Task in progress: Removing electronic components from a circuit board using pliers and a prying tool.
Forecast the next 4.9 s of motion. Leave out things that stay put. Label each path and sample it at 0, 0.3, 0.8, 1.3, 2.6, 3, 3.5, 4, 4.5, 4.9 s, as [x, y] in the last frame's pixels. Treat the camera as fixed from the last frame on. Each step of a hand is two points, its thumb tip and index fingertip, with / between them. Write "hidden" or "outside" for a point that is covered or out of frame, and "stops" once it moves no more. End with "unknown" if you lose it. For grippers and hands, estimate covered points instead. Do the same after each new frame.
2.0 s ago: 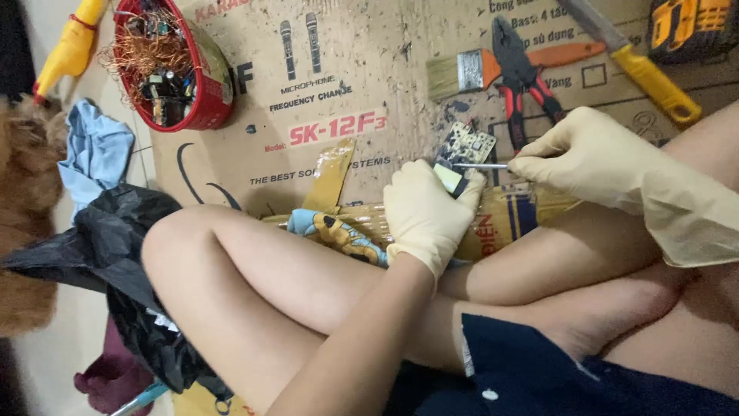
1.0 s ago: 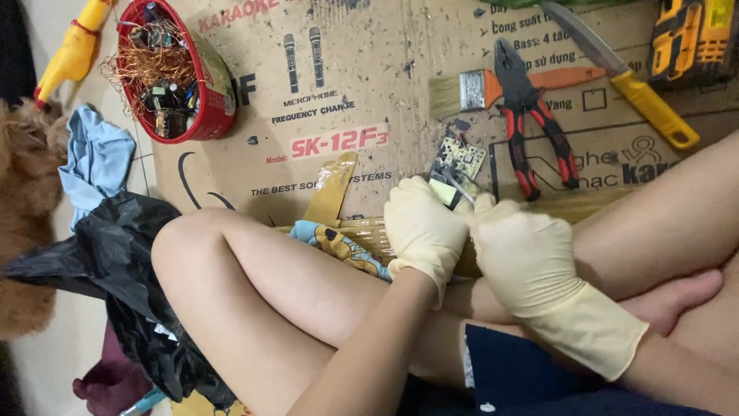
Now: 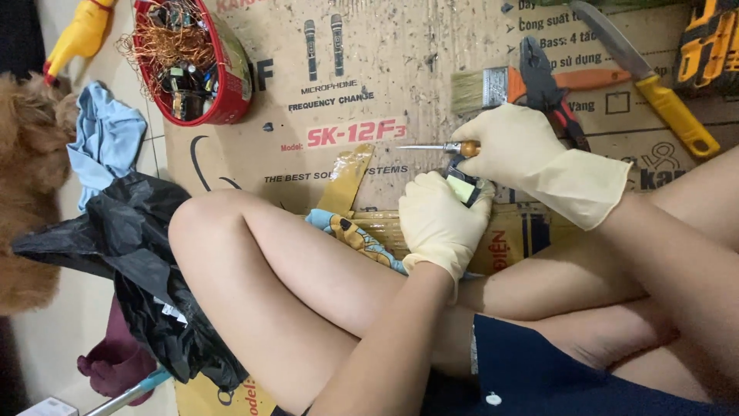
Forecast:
small circuit board with yellow-green transformer: [464, 183] [471, 169] [470, 167] [470, 163] [473, 153] [464, 156] stops
flathead screwdriver with amber handle: [448, 147] [477, 89] [514, 160] [484, 161] hidden hidden [477, 149] [502, 160] [495, 170] [499, 144]
left hand: [489, 196]/[444, 188] [486, 187]/[444, 193] [487, 185]/[441, 189] [490, 192]/[441, 188] [478, 170]/[448, 184] [478, 179]/[446, 185] [480, 175]/[446, 189] [487, 180]/[442, 185] [485, 188]/[444, 184] [489, 188]/[444, 186]
right hand: [467, 166]/[457, 147] [482, 115]/[476, 109] [530, 177]/[513, 153] [506, 192]/[497, 170] [499, 181]/[491, 158] [495, 152]/[500, 158] [471, 157]/[492, 160] [511, 174]/[516, 147] [494, 182]/[506, 183] [503, 158]/[519, 169]

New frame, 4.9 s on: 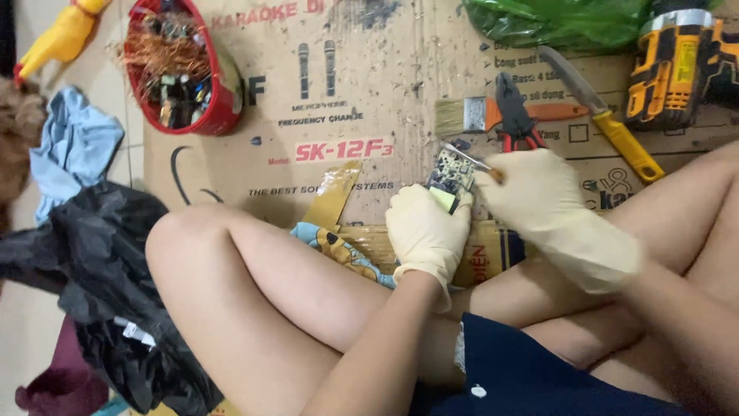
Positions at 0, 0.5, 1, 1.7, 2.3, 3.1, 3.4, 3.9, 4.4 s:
flathead screwdriver with amber handle: [480, 165] [487, 197] [485, 195] [483, 191] [476, 190] [460, 203] [455, 206] [465, 217] [469, 202]
left hand: [469, 206]/[428, 203] [464, 206]/[422, 206] [463, 204]/[422, 206] [462, 204]/[422, 207] [458, 205]/[419, 209] [460, 213]/[415, 207] [453, 211]/[420, 207] stops
right hand: [483, 178]/[497, 189] [503, 197]/[528, 227] [499, 195]/[528, 224] [495, 190]/[528, 216] [489, 188]/[515, 202] [482, 210]/[488, 236] [466, 218]/[481, 226] [477, 235]/[497, 237] [487, 213]/[507, 221]

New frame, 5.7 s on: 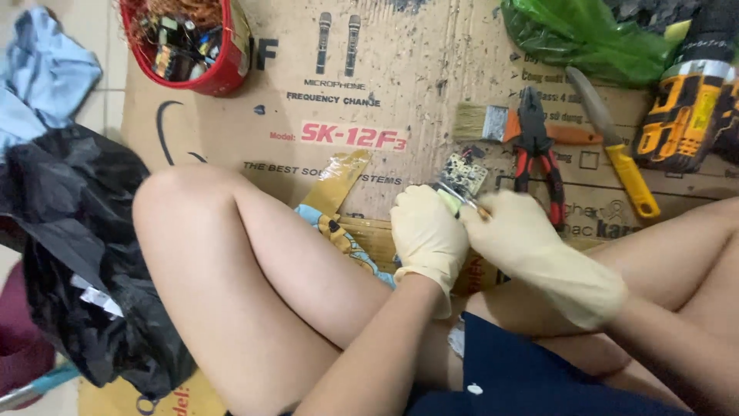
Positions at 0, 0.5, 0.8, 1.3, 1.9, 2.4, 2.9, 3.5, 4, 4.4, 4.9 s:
small circuit board with yellow-green transformer: [458, 184] [456, 180] [454, 190] [454, 186] [470, 176] [462, 162] [520, 180] [552, 198] [546, 188] [545, 185] [525, 193]
flathead screwdriver with amber handle: [469, 203] [476, 150] [450, 149] [455, 140] [690, 50] [659, 123] [703, 136] [649, 160] stops
left hand: [463, 211]/[431, 203] [471, 204]/[433, 197] [467, 202]/[435, 194] [460, 190]/[441, 195] [484, 197]/[438, 203] [485, 191]/[426, 186] [539, 213]/[485, 203] [528, 210]/[507, 199] [528, 210]/[508, 195] [530, 217]/[508, 205] [503, 229]/[478, 206]
right hand: [464, 212]/[479, 230] [477, 176]/[486, 177] [436, 176]/[464, 179] [456, 165]/[466, 172] [735, 3]/[719, 6] [628, 143]/[625, 152] [660, 159]/[737, 101] [537, 229]/[546, 224] [549, 198]/[550, 192] [549, 176]/[549, 183] [561, 185]/[556, 180]

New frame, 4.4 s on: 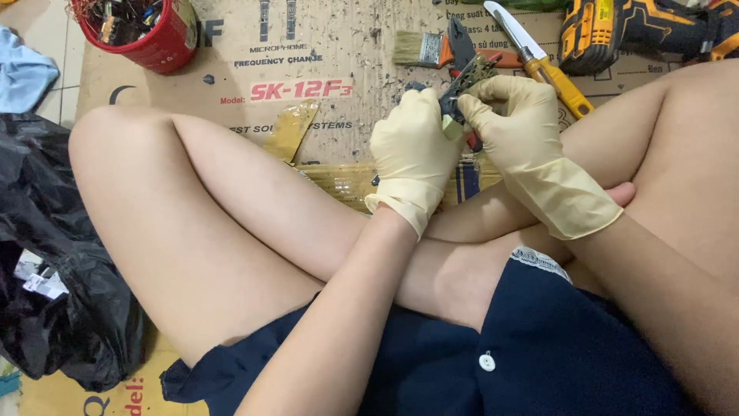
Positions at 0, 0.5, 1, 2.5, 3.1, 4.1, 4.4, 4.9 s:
small circuit board with yellow-green transformer: [461, 92] [451, 111] [427, 132] [424, 144] stops
flathead screwdriver with amber handle: [525, 60] [525, 60] [524, 52] [446, 128] [434, 139] [446, 137] [443, 121] [443, 123]
left hand: [459, 125]/[436, 111] [444, 148]/[420, 135] [424, 165]/[388, 146] [376, 134]/[333, 122] [381, 140]/[338, 121] [379, 141]/[335, 119] [380, 148]/[339, 123] [380, 147]/[338, 121]
right hand: [463, 89]/[465, 95] [476, 98]/[474, 101] [525, 77]/[558, 68] [456, 127]/[471, 151] [454, 148]/[466, 160] [450, 139]/[464, 150] [462, 126]/[469, 133] [451, 123]/[479, 137]

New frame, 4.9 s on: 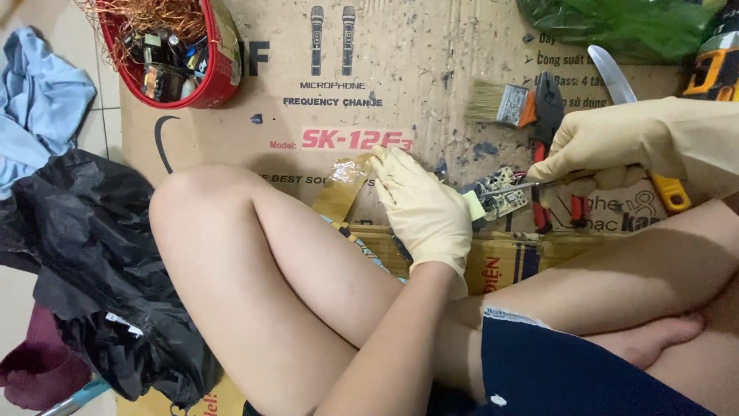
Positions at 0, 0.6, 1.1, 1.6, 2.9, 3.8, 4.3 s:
flathead screwdriver with amber handle: [522, 186] [510, 209] [481, 201] [496, 197] [500, 207] [496, 211] [490, 218]
left hand: [438, 186]/[392, 150] [427, 178]/[392, 147] [424, 179]/[389, 148] [436, 186]/[394, 152] [429, 179]/[392, 148] [424, 174]/[390, 145] [422, 174]/[387, 144]
right hand: [531, 178]/[561, 207] [519, 216]/[540, 238] [490, 222]/[512, 224] [517, 214]/[532, 211] [520, 221]/[537, 230] [505, 228]/[516, 228] [490, 231]/[501, 227]

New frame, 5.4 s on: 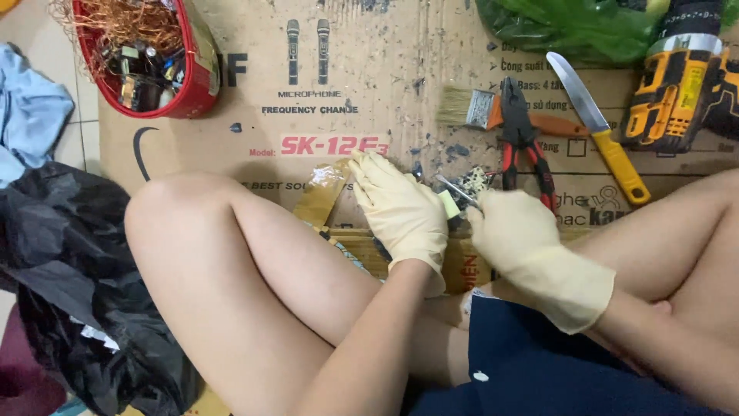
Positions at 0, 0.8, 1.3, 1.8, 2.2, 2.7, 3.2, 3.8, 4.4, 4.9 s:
small circuit board with yellow-green transformer: [464, 194] [465, 197] [463, 201] [467, 197] [474, 193] [474, 189] [491, 216] [453, 209] stops
flathead screwdriver with amber handle: [468, 198] [496, 190] [487, 188] [524, 152] [514, 171] [548, 159] [558, 170] [499, 209] [485, 191] [484, 201]
left hand: [418, 186]/[369, 154] [414, 183]/[370, 157] [409, 180]/[370, 152] [410, 174]/[373, 150] [468, 220]/[442, 193] [444, 204]/[442, 198] [478, 174]/[471, 158] [394, 134]/[351, 113] [392, 138]/[352, 116] [394, 140]/[355, 118]
right hand: [473, 212]/[488, 219] [507, 199]/[523, 211] [498, 188]/[521, 206] [530, 169]/[538, 177] [520, 183]/[522, 194] [565, 180]/[559, 179] [568, 189]/[548, 197] [518, 214]/[521, 235] [505, 200]/[509, 215] [500, 208]/[499, 229]

